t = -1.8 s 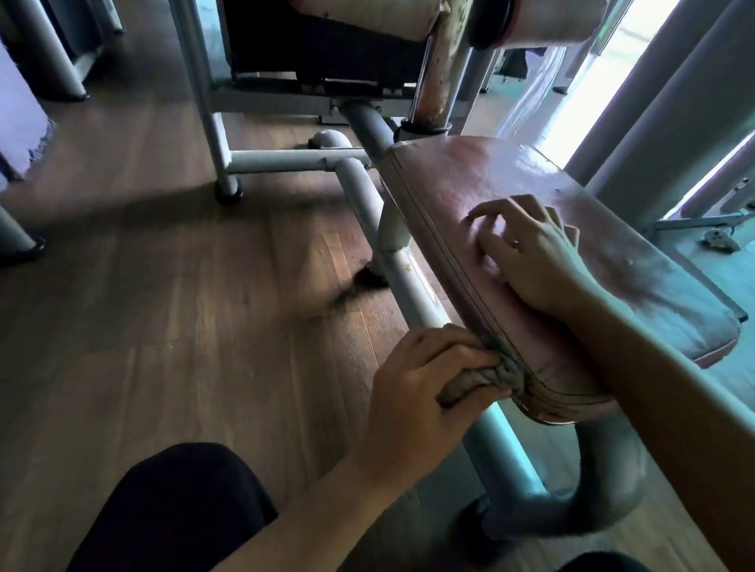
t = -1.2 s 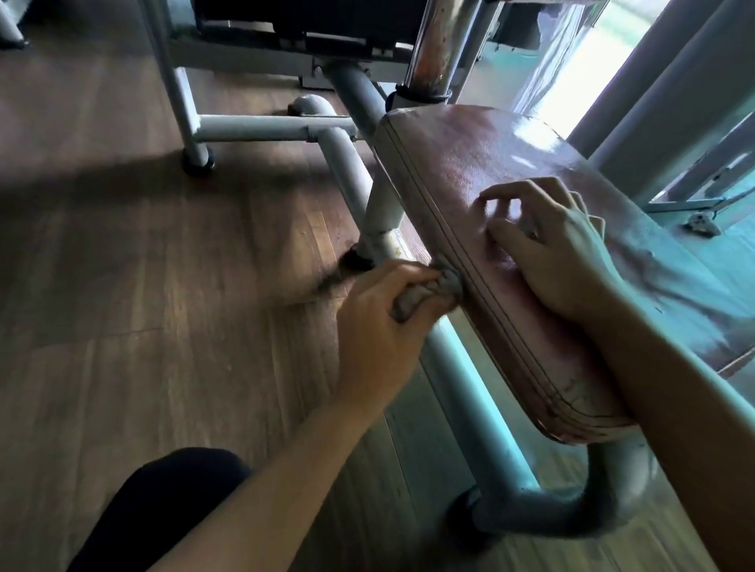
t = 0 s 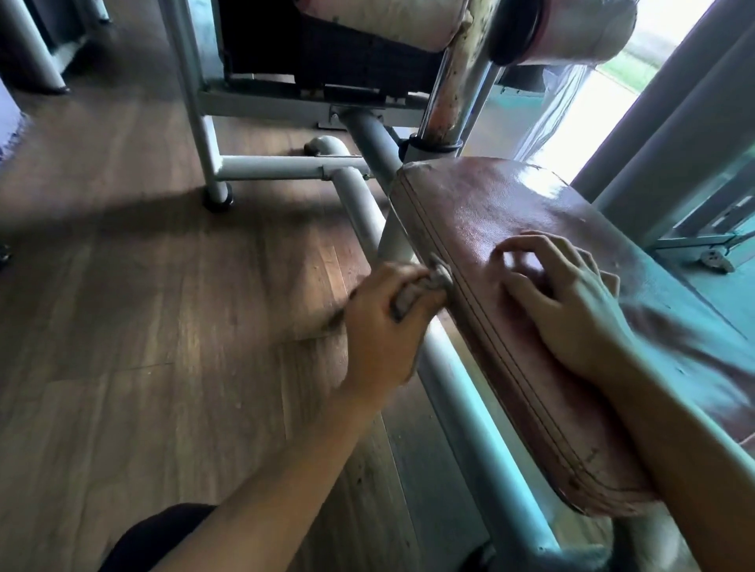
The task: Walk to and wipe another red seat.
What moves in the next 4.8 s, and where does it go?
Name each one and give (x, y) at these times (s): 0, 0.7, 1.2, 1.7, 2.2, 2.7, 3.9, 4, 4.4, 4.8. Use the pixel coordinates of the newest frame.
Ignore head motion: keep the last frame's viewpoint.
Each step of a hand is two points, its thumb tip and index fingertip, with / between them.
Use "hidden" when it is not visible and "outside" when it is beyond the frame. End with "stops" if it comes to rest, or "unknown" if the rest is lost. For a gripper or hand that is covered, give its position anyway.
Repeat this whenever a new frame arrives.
gray cleaning cloth: (421, 289) (397, 237) (392, 245) (393, 244) (385, 180) (400, 168) (640, 328) (626, 326) (598, 334) (606, 336)
left hand: (445, 289)/(436, 274) (416, 231)/(403, 222) (417, 248)/(407, 238) (411, 242)/(404, 232) (399, 178)/(389, 167) (416, 172)/(412, 162) (612, 301)/(641, 272) (595, 265)/(618, 257) (525, 250)/(541, 255) (532, 246)/(540, 255)
right hand: (507, 272)/(494, 248) (487, 223)/(477, 213) (488, 223)/(482, 212) (487, 220)/(482, 210) (488, 217)/(483, 209) (489, 218)/(486, 210) (674, 288)/(683, 269) (672, 291)/(674, 272) (610, 264)/(595, 256) (592, 306)/(579, 268)

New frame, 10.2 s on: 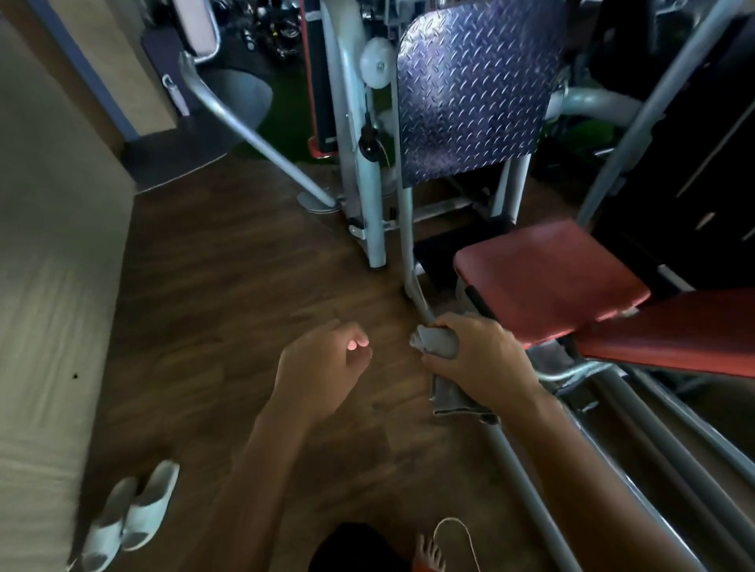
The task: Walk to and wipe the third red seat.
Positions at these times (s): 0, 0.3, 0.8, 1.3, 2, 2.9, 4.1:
gray cleaning cloth: (446, 368) (444, 270) (479, 213) (513, 205) (486, 258) (507, 269) (535, 260)
left hand: (368, 346)/(368, 342) (389, 249)/(387, 247) (440, 184)/(440, 184) (487, 177)/(487, 179) (486, 232)/(496, 231) (498, 241)/(504, 243) (495, 242)/(503, 243)
right hand: (419, 355)/(428, 335) (427, 255)/(433, 246) (468, 200)/(482, 204) (506, 191)/(523, 194) (491, 250)/(499, 247) (502, 264)/(504, 262) (540, 247)/(546, 247)

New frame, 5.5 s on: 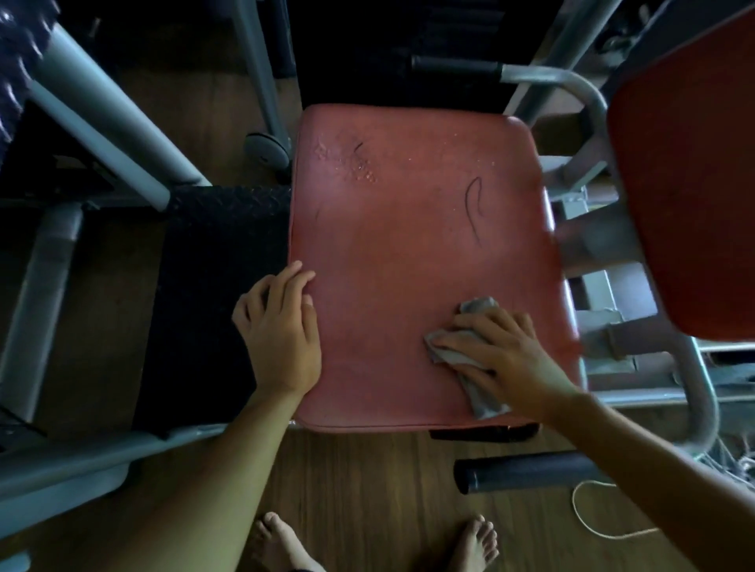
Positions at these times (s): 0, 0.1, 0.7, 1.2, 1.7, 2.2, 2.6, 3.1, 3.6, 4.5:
gray cleaning cloth: (472, 356) (524, 337) (530, 315) (548, 346) (562, 324) (575, 341) (573, 331) (579, 347) (583, 289) (564, 244)
left hand: (301, 297)/(304, 276) (306, 298)/(305, 278) (425, 273)/(419, 260) stops
right hand: (456, 362)/(437, 335) (508, 330)/(490, 304) (518, 293)/(514, 278) (522, 362)/(514, 340) (556, 295)/(562, 277) (565, 333)/(576, 295) (565, 329)/(575, 290) (571, 342)/(577, 302) (571, 283)/(586, 246) (561, 233)/(565, 203)

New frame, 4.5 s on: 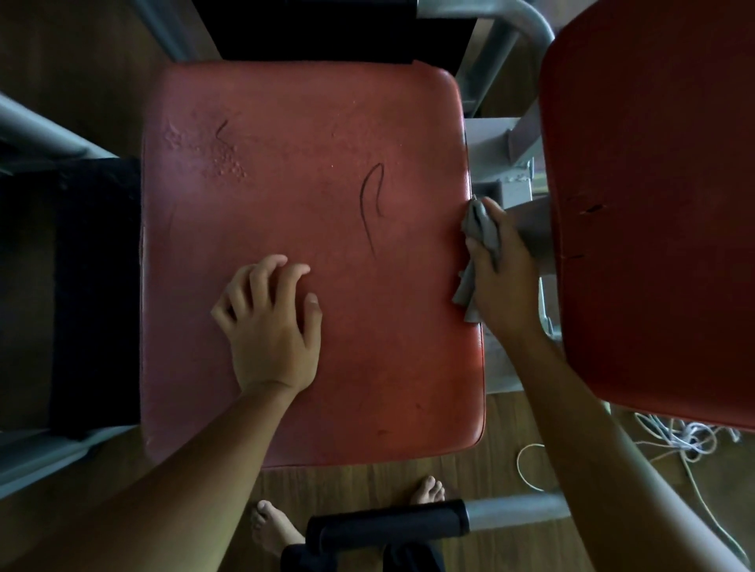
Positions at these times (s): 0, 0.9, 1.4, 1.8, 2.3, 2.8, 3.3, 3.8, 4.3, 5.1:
gray cleaning cloth: (477, 254) (464, 205) (471, 208) (471, 228) (466, 177) (455, 111) (461, 132) (462, 168) (429, 201) (388, 158)
left hand: (306, 298)/(298, 276) (307, 298)/(298, 275) (306, 298)/(299, 275) (305, 285)/(298, 274) (309, 211)/(305, 185) (312, 212)/(306, 189) (311, 213)/(307, 190) (311, 211)/(306, 187) (307, 208)/(308, 187) (259, 243)/(269, 233)
right hand: (473, 240)/(483, 200) (455, 181)/(463, 156) (466, 184)/(472, 153) (466, 203)/(475, 183) (470, 144)/(469, 139) (464, 80)/(459, 58) (464, 103)/(464, 75) (466, 132)/(463, 106) (380, 242)/(381, 195) (371, 181)/(356, 137)

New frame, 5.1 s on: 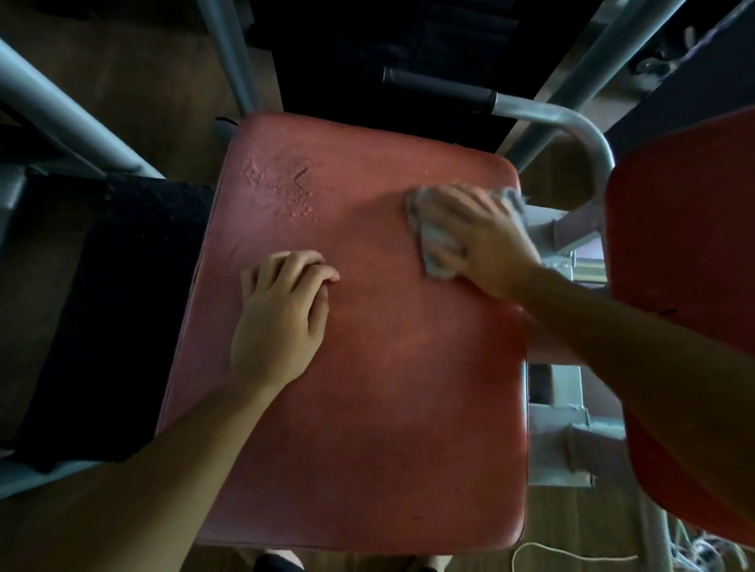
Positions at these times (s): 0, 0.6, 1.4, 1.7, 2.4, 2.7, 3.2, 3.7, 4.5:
gray cleaning cloth: (448, 228) (445, 204) (445, 235) (458, 199) (413, 255) (427, 260) (315, 302) (296, 293) (287, 264)
left hand: (318, 289)/(328, 280) (319, 290)/(329, 280) (316, 290)/(328, 282) (317, 289)/(327, 281) (342, 281)/(335, 261) (434, 257)/(437, 228) (301, 306)/(286, 281) (340, 319)/(354, 286) (313, 299)/(334, 293)
right hand: (433, 246)/(423, 204) (428, 212)/(424, 166) (425, 265)/(410, 212) (427, 192)/(447, 153) (471, 250)/(468, 222) (466, 252)/(465, 223) (453, 262)/(460, 227) (398, 273)/(410, 234) (400, 267)/(414, 229)

